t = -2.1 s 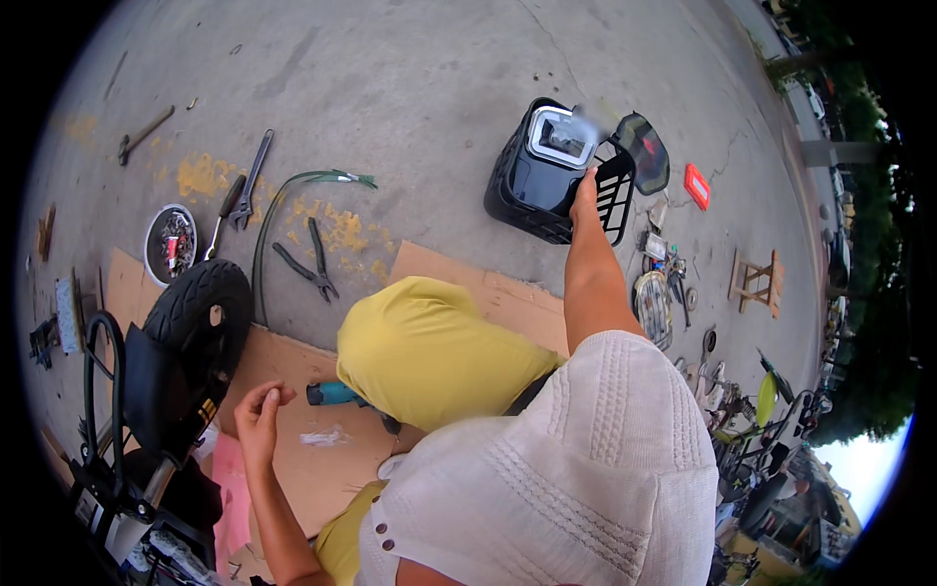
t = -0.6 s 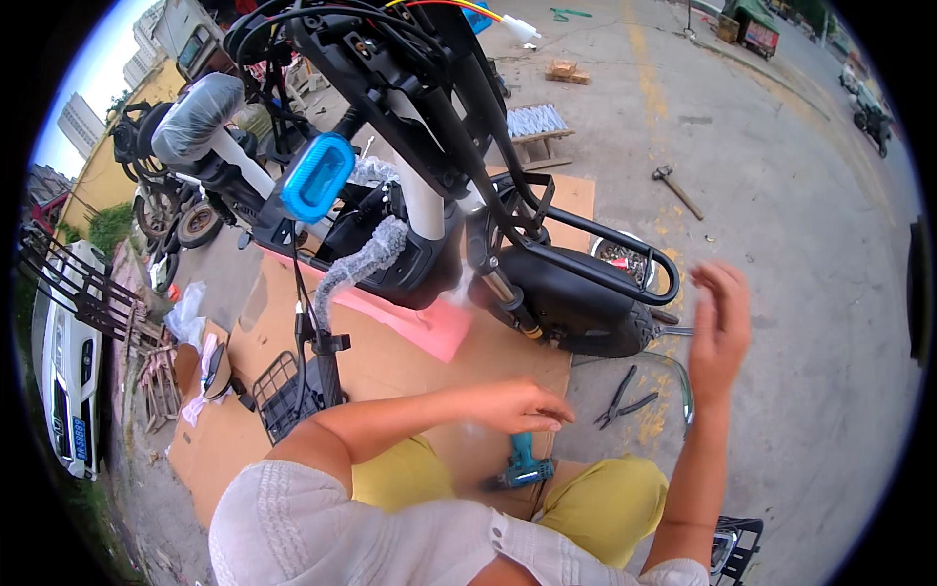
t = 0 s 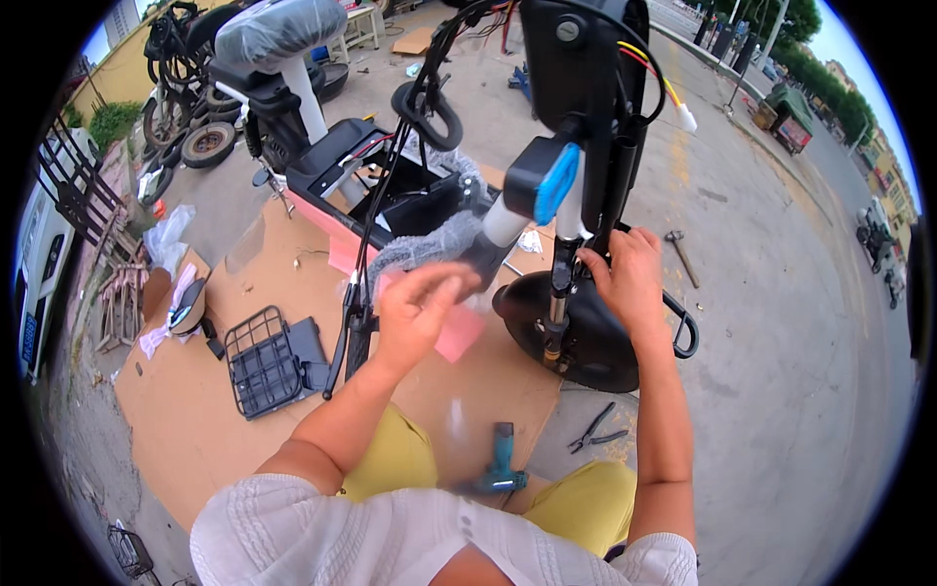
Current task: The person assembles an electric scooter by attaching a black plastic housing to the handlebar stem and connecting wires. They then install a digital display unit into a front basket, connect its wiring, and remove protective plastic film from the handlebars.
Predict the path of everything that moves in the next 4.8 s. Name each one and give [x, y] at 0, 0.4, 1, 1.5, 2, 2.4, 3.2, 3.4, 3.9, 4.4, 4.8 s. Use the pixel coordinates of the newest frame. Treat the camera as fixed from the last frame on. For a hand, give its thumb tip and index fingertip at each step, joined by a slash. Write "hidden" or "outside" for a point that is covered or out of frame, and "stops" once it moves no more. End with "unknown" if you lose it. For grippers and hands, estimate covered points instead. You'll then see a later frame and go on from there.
left hand: [458, 282]/[469, 272] [477, 382]/[491, 365] [367, 287]/[380, 278] [375, 259]/[389, 271] [347, 252]/[361, 255] [348, 277]/[369, 254] [377, 269]/[375, 249] [381, 273]/[378, 247] [382, 277]/[376, 258] [373, 256]/[370, 251] [345, 233]/[340, 236]
right hand: [588, 250]/[610, 255] [591, 246]/[612, 256] [598, 243]/[612, 251] [600, 241]/[613, 250] [601, 240]/[618, 251] [604, 245]/[622, 231] [382, 288]/[386, 281] [399, 271]/[403, 271] [395, 282]/[401, 271] [380, 270]/[391, 270] [401, 288]/[410, 291]

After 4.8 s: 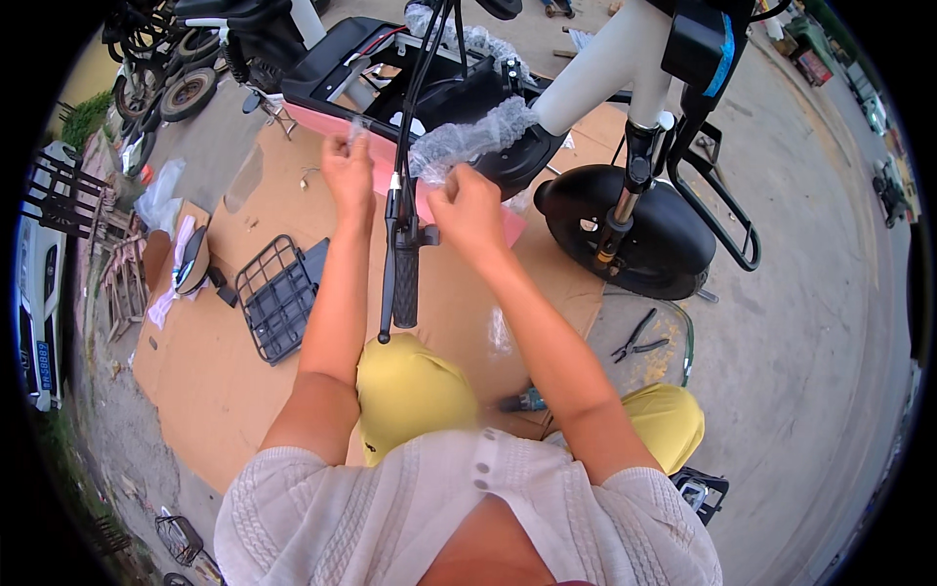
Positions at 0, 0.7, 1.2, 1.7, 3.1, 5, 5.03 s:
black handlebar with grip and brake lever: [406, 226] [432, 240] [428, 234] [429, 238] [431, 230] [435, 239] [434, 239]
clear bubble wrap piece: [468, 139] [493, 132] [502, 131] [492, 131] [524, 113] [471, 167] [470, 167]
left hand: [362, 134]/[357, 139] [444, 187]/[432, 152] [429, 172]/[419, 159] [424, 150]/[411, 143] [448, 132]/[447, 127] [473, 119]/[473, 111] [470, 116]/[470, 109]
right hand: [440, 188]/[451, 190] [451, 175]/[449, 169] [436, 179]/[444, 163] [438, 176]/[437, 162] [454, 143]/[470, 130] [489, 128]/[502, 115] [493, 131]/[504, 116]

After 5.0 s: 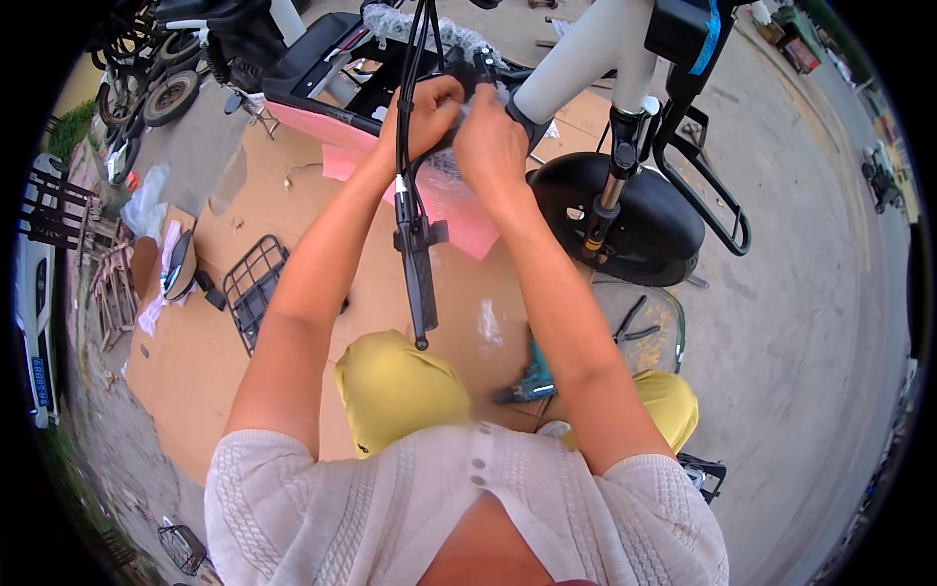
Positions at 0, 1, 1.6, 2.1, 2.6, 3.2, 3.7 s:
black handlebar with grip and brake lever: [416, 231] [432, 228] [433, 231] [427, 229] [427, 229] [427, 229] [408, 207]
clear bubble wrap piece: [448, 155] [515, 138] [542, 131] [362, 206] [368, 211] [368, 211] hidden
left hand: [451, 106]/[452, 100] [469, 96]/[472, 88] [458, 87]/[469, 92] [308, 207]/[313, 201] [356, 164]/[362, 158] [472, 41]/[460, 54] [406, 27]/[416, 27]
right hand: [475, 121]/[486, 106] [477, 109]/[495, 94] [495, 148]/[496, 149] [500, 157]/[485, 167] [661, 582]/[563, 559] outside/[515, 557] [474, 92]/[479, 109]

